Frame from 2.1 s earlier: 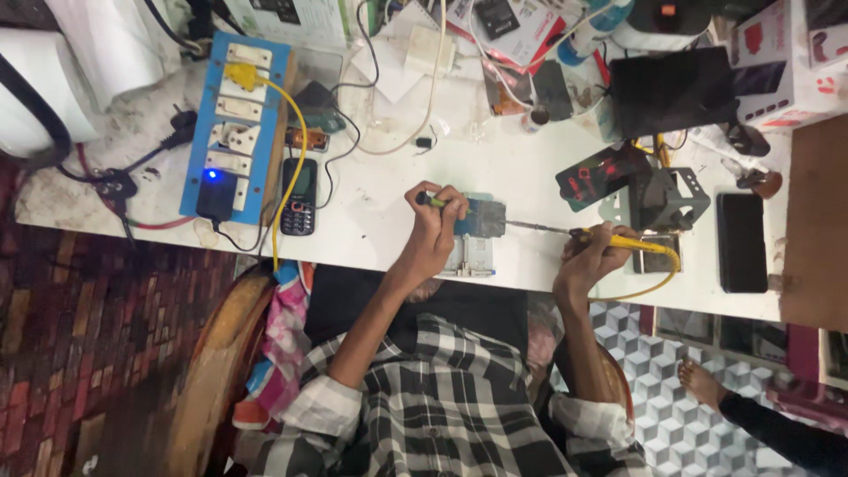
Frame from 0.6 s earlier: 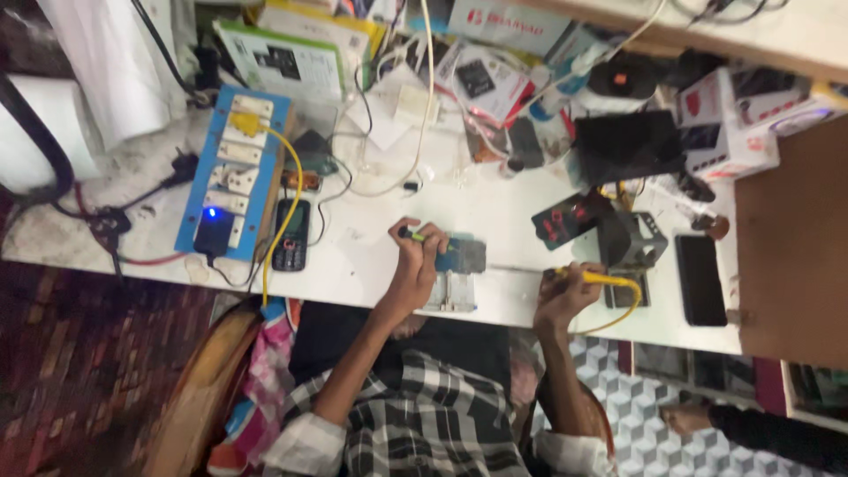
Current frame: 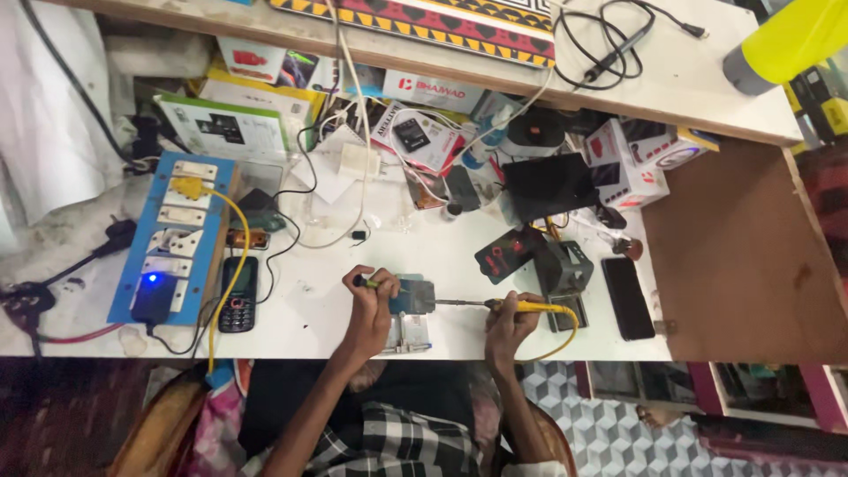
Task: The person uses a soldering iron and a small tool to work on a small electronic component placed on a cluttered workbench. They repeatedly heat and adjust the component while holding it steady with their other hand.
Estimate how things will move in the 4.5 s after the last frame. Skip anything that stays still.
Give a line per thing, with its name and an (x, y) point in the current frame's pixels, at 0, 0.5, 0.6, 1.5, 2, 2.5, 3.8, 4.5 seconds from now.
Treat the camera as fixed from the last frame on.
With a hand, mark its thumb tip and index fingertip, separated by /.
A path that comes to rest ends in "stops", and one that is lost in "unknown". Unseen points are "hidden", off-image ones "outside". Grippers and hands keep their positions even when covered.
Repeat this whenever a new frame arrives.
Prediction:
small green and black screwdriver: (372, 284) (371, 279) (378, 271) (366, 254) (390, 239) (374, 252) (371, 259) (375, 260)
left hand: (385, 280)/(376, 276) (383, 271)/(373, 267) (389, 263)/(379, 259) (377, 248)/(367, 239) (400, 241)/(392, 227) (386, 247)/(375, 234) (384, 257)/(375, 247) (389, 259)/(379, 251)
right hand: (513, 293)/(515, 299) (506, 296)/(509, 303) (508, 293)/(511, 301) (507, 291)/(508, 297) (502, 293)/(505, 298) (507, 298)/(510, 303) (508, 311)/(513, 315) (519, 301)/(520, 308)

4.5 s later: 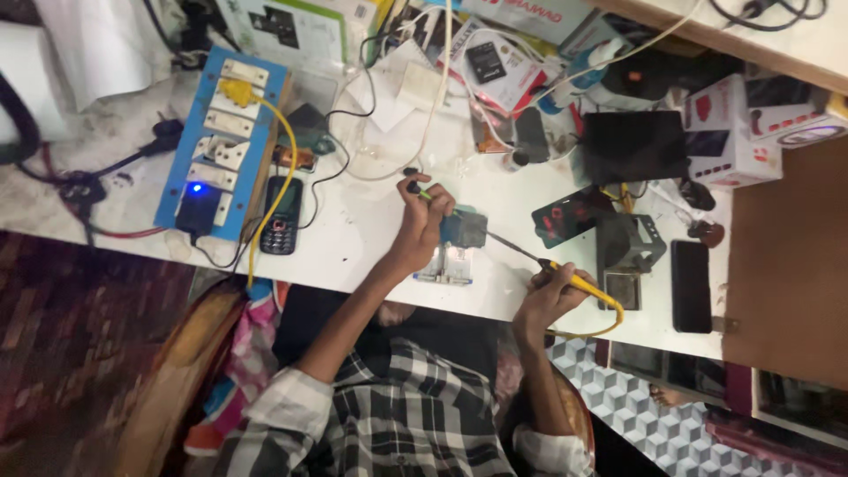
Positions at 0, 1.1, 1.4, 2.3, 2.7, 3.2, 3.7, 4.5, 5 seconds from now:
right hand: (571, 265)/(570, 271) (563, 267)/(567, 273) (561, 265)/(564, 273) (564, 261)/(563, 269) (563, 260)/(562, 268) (560, 262)/(561, 269) (561, 254)/(558, 261) stops

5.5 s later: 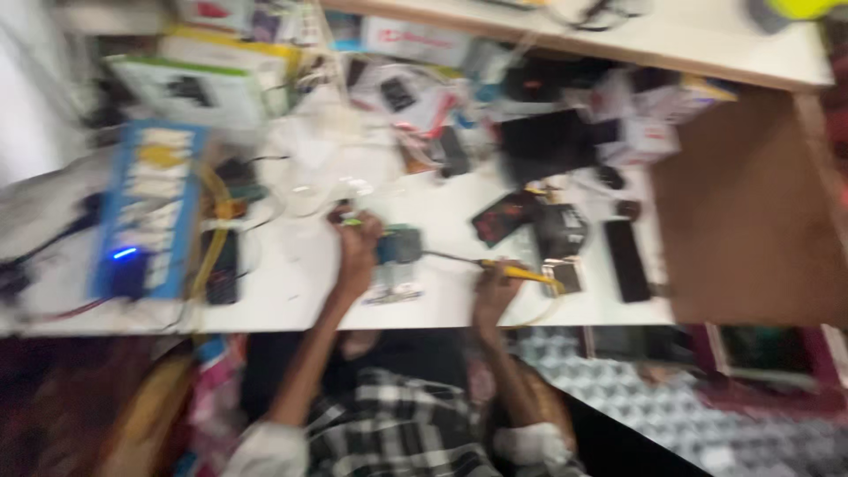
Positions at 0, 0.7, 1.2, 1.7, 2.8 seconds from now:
right hand: (502, 256)/(502, 262) (498, 251)/(491, 260) (500, 254)/(499, 259) (510, 256)/(511, 258) (493, 270)/(498, 273)

